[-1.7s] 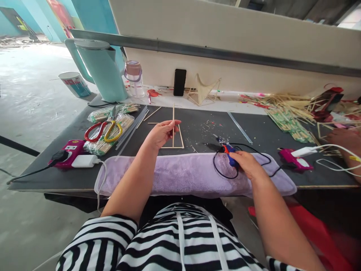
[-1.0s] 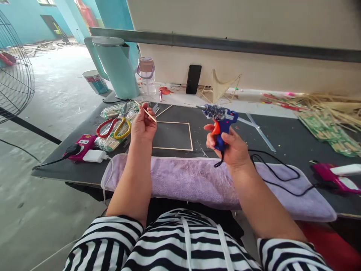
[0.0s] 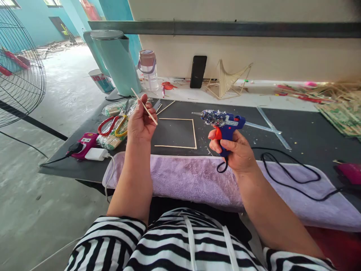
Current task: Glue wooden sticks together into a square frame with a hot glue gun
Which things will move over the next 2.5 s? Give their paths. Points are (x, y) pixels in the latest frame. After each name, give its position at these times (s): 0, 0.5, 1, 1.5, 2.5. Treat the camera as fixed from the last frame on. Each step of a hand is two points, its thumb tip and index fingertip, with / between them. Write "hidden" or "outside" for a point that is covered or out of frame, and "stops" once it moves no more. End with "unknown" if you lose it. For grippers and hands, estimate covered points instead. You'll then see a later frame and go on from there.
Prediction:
single wooden stick: (144, 107) (159, 118) (155, 130) hidden hidden
left hand: (140, 97)/(145, 91) (163, 113)/(163, 112) (159, 128)/(157, 127) unknown

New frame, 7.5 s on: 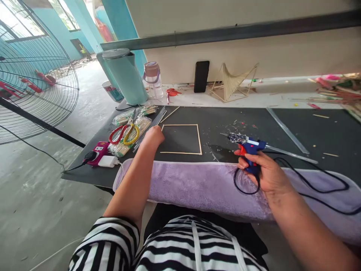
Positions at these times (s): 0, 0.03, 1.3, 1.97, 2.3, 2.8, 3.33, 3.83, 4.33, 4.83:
blue hot glue gun: (250, 148) (250, 148) (231, 129) (229, 132) stops
single wooden stick: (160, 133) (160, 132) (185, 130) (186, 133) (186, 132) (185, 132) (185, 132) stops
right hand: (244, 155)/(242, 150) (244, 155)/(242, 150) (222, 138)/(223, 130) (219, 139)/(227, 123) (219, 140)/(227, 124) (218, 141)/(225, 126) (216, 142)/(222, 126) (217, 142)/(222, 127) stops

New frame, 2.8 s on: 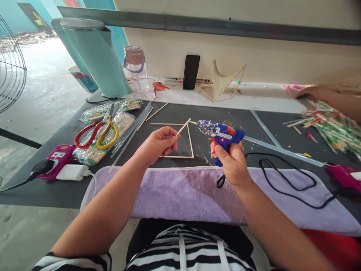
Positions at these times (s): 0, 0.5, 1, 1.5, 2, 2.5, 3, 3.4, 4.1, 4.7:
blue hot glue gun: (223, 135) (222, 136) (221, 135) (221, 135) (222, 134) (244, 145) (250, 164) (247, 156) stops
single wooden stick: (178, 134) (176, 135) (176, 136) (176, 137) (174, 136) (166, 136) (162, 133) (153, 129) (140, 130) (140, 130)
left hand: (182, 137)/(179, 138) (179, 138)/(177, 138) (178, 141)/(177, 140) (178, 141)/(177, 140) (177, 140)/(176, 139) (174, 133)/(171, 133) (169, 131)/(166, 130) (159, 126)/(158, 126) (146, 125)/(145, 127) (143, 130)/(143, 130)
right hand: (215, 145)/(221, 128) (213, 147)/(219, 128) (213, 146)/(218, 129) (212, 146)/(217, 130) (213, 145)/(217, 131) (245, 146)/(236, 146) (249, 158)/(248, 159) (251, 153)/(250, 153) (183, 119)/(177, 116) (184, 121)/(180, 119)

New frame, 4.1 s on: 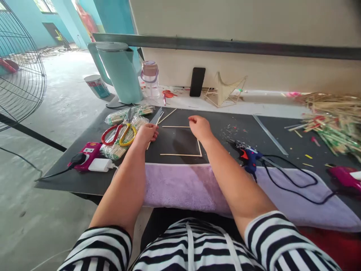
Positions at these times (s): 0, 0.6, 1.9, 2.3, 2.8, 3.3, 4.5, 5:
single wooden stick: (154, 131) (154, 131) (157, 140) (157, 140) (156, 140) (156, 140) hidden (157, 140)
three-sided wooden stick frame: (199, 143) (198, 142) (187, 142) stops
left hand: (159, 127)/(158, 128) (157, 131)/(157, 131) (160, 135)/(160, 131) stops
right hand: (192, 121)/(187, 119) (192, 124)/(189, 123) (183, 127)/(179, 127) stops

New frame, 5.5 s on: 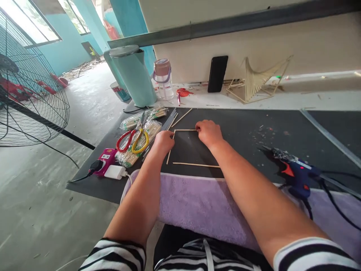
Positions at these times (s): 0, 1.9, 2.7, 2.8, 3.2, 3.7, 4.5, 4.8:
three-sided wooden stick frame: (205, 148) (204, 148) (203, 148) (204, 148) (203, 148) (204, 148) (218, 149) (208, 147)
right hand: (200, 130)/(196, 131) (200, 130)/(196, 132) (200, 130)/(196, 132) (200, 130)/(196, 132) (200, 130)/(196, 132) (199, 130)/(196, 132) (210, 116)/(205, 113) (198, 126)/(193, 124)

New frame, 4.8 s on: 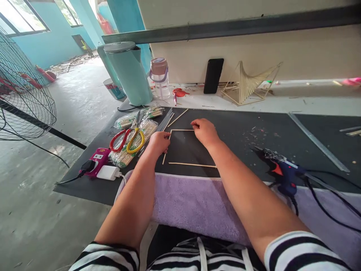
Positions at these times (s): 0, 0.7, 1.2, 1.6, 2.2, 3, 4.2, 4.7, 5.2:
blue hot glue gun: (285, 172) (285, 172) (285, 172) hidden hidden (313, 145) (184, 121) stops
three-sided wooden stick frame: (204, 147) (203, 147) (203, 148) (213, 151) stops
right hand: (195, 126)/(190, 125) (194, 131)/(188, 132) (194, 126)/(188, 124) (226, 79)/(216, 66) unknown

